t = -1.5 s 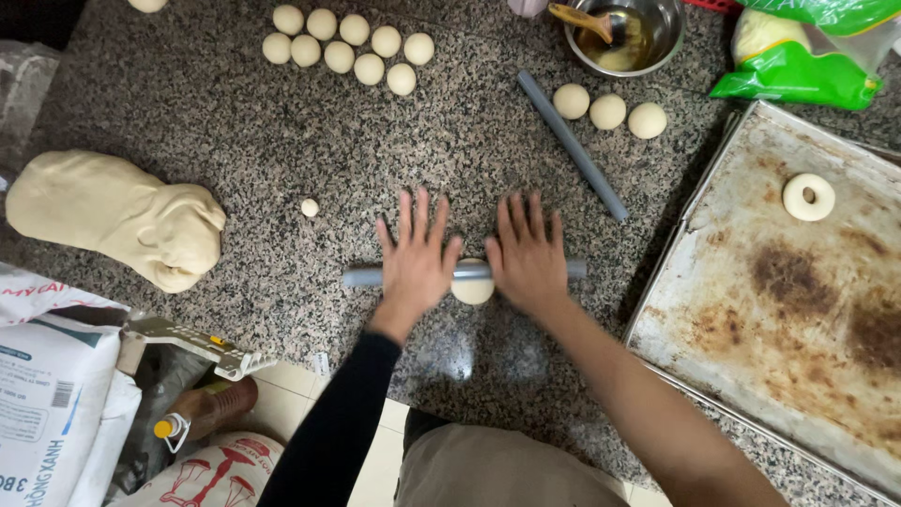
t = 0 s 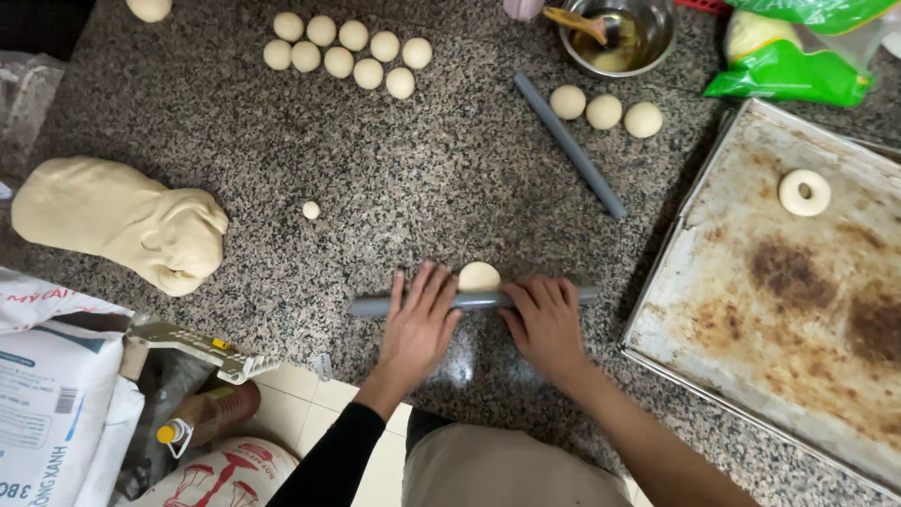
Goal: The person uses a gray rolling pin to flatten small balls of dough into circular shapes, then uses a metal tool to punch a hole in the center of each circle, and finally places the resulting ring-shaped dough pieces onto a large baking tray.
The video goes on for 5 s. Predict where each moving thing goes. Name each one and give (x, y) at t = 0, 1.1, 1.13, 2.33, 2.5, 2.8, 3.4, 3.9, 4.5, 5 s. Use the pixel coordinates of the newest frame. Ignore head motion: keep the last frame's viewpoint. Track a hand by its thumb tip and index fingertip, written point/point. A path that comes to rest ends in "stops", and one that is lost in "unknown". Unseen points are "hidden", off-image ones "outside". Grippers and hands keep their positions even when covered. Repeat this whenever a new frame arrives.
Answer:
thick gray pipe rolling pin: (474, 300) (499, 230) (499, 232) (475, 288) (478, 295) (476, 282) (478, 304) (393, 287) (422, 292) (432, 290)
left hand: (460, 310)/(452, 277) (484, 275)/(480, 249) (485, 276)/(478, 258) (456, 280)/(445, 247) (466, 302)/(457, 263) (466, 262)/(452, 224) (463, 305)/(453, 273) (255, 206)/(279, 225) (471, 257)/(454, 301) (483, 255)/(462, 298)
right hand: (502, 307)/(506, 278) (525, 257)/(538, 237) (525, 259)/(537, 238) (502, 267)/(508, 233) (508, 286)/(514, 254) (508, 256)/(518, 219) (505, 308)/(518, 271) (409, 323)/(424, 273) (411, 274)/(437, 295) (420, 274)/(443, 290)

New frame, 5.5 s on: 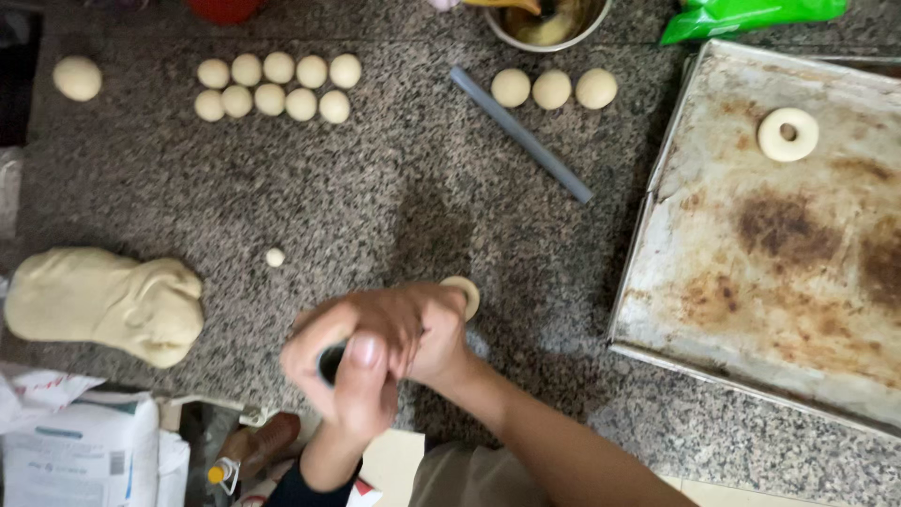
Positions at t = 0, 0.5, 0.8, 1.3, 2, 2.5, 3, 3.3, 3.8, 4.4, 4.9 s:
thick gray pipe rolling pin: (360, 349) (394, 355) (387, 336) (558, 194) (499, 251) (512, 231) stops
dough piece shaped into a ring: (459, 297) (459, 297) (459, 297) (459, 297) (459, 297) (457, 290) (470, 286) (462, 291) (543, 288) (712, 279) (729, 279)
small dough center cutout: hidden hidden hidden (452, 346) (358, 264) (277, 251) stops
left hand: (368, 331)/(393, 351) (415, 336)/(427, 355) (404, 302)/(420, 333) (441, 278)/(404, 247) (353, 270)/(355, 265) (346, 266)/(346, 252) (462, 279)/(460, 268) (456, 291)/(458, 276) (534, 285)/(538, 266) (699, 272)/(695, 251) (708, 294)/(715, 263)
right hand: (357, 332)/(382, 327) (392, 331)/(414, 327) (392, 307)/(392, 309) (490, 210)/(490, 220) (492, 262)/(504, 218) (481, 277)/(486, 262) (479, 288)/(483, 278) (470, 302)/(477, 289) (552, 289)/(560, 256) (732, 282)/(720, 260) (775, 308)/(780, 272)

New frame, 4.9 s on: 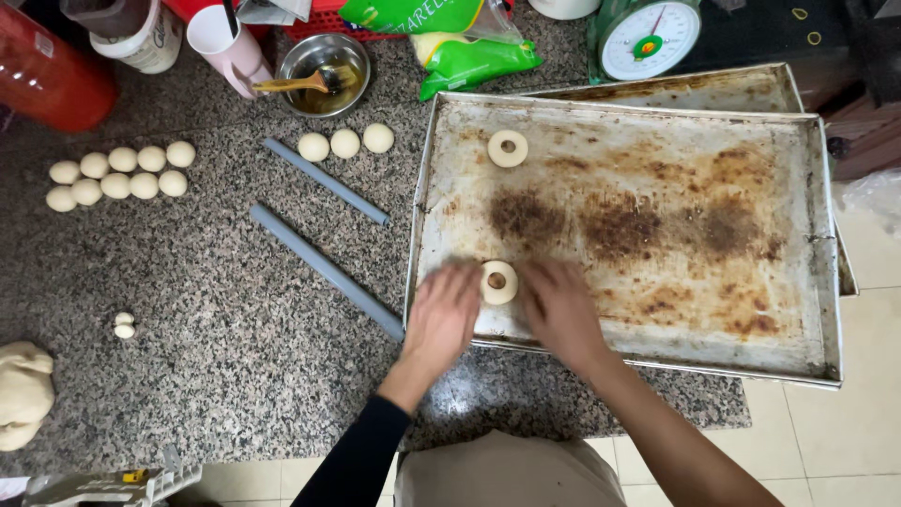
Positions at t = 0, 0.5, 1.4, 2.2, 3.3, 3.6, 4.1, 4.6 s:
thick gray pipe rolling pin: (329, 272) (329, 272) (317, 245) (330, 265) (343, 285) (359, 278) (354, 263) (345, 252)
dough piece shaped into a ring: (180, 154) (180, 154) (199, 161) (131, 238) (179, 351) (221, 331) hidden hidden
left hand: (476, 294)/(478, 269) (434, 318)/(432, 282) (216, 171)/(209, 141) (127, 213)/(148, 218) (174, 322)/(199, 327) (224, 306)/(236, 300) (291, 298)/(269, 273) (294, 280)/(273, 260)
right hand: (526, 295)/(520, 266) (474, 279)/(479, 253) (261, 231)/(270, 209) (296, 273)/(296, 243) (321, 312)/(322, 268) (335, 295)/(350, 278) (315, 282)/(330, 254) (314, 277)/(337, 244)

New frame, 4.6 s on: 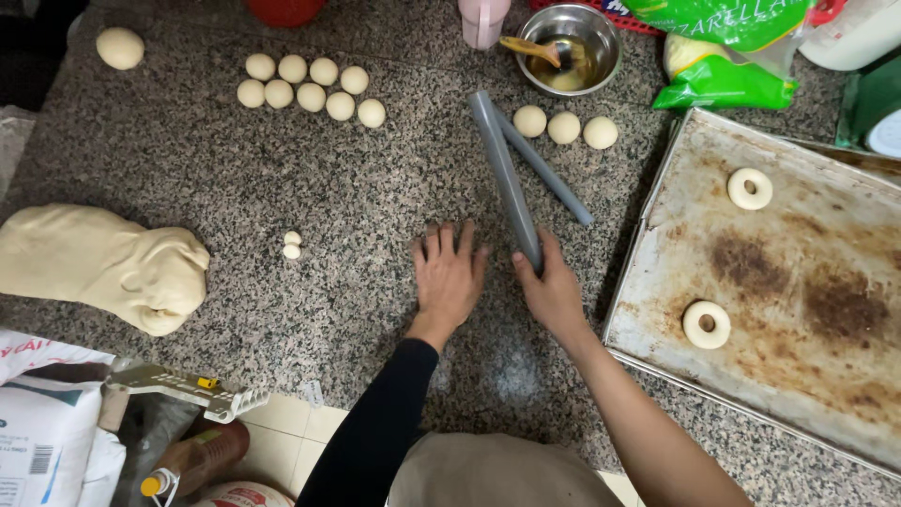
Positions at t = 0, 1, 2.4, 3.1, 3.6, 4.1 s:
thick gray pipe rolling pin: (524, 232) (459, 293) (463, 300) (465, 314) (491, 254) (468, 293)
left hand: (485, 250)/(466, 221) (437, 258)/(423, 221) (437, 313)/(428, 281) (445, 320)/(441, 284) (461, 300)/(452, 281) (438, 307)/(430, 277)
right hand: (517, 256)/(541, 228) (473, 257)/(487, 220) (488, 311)/(490, 286) (484, 318)/(490, 281) (511, 280)/(520, 254) (495, 305)/(499, 281)

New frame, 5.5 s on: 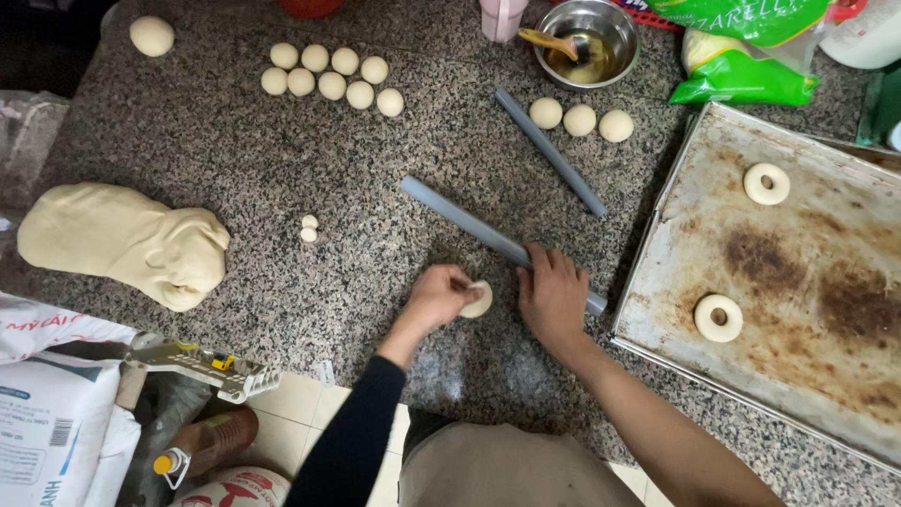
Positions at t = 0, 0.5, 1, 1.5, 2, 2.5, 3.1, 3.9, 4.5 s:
thick gray pipe rolling pin: (503, 244) (476, 302) (472, 285) (475, 281) (480, 285) (434, 282) (393, 280) (428, 282) (429, 278)
left hand: (480, 293)/(472, 293) (457, 315)/(449, 281) (458, 264)/(445, 232) (454, 250)/(438, 216) (462, 256)/(448, 223) (325, 221)/(313, 209) (440, 253)/(433, 290) (477, 248)/(457, 285) (479, 245)/(458, 285)
right hand: (523, 268)/(530, 245) (504, 311)/(501, 287) (499, 257)/(510, 226) (496, 245)/(508, 208) (504, 256)/(518, 221) (477, 308)/(485, 284) (391, 267)/(416, 281) (419, 267)/(437, 284) (421, 266)/(439, 277)

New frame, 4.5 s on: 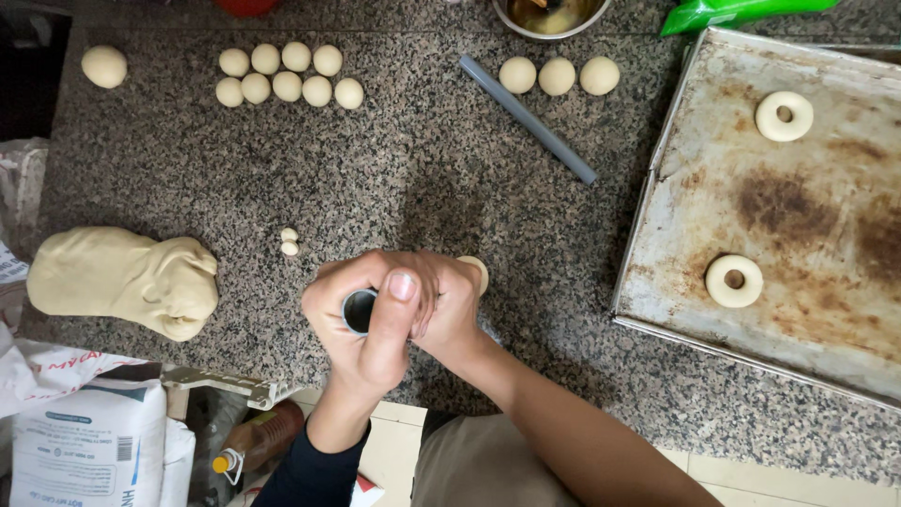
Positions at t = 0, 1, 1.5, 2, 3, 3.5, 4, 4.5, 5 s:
thick gray pipe rolling pin: (380, 304) (400, 287) (410, 278) (592, 168) (516, 216) stops
dough piece shaped into a ring: (473, 275) (473, 275) (473, 275) (473, 275) (465, 279) (484, 279) (482, 282) (665, 260) (799, 232)
small dough center cutout: hidden hidden hidden (462, 282) (294, 249) (302, 242) stops
left hand: (407, 274)/(402, 314) (415, 256)/(439, 293) (420, 241)/(443, 274) (446, 247)/(448, 241) (311, 246)/(299, 235) (473, 275)/(470, 265) (472, 292)/(473, 276) (655, 260)/(656, 244) (793, 219)/(783, 203)
right hand: (381, 283)/(408, 288) (399, 277)/(428, 282) (416, 262)/(419, 257) (524, 177)/(526, 194) (470, 243)/(469, 232) (485, 282)/(489, 267) (486, 293)/(482, 278) (689, 263)/(684, 231) (823, 236)/(818, 214)

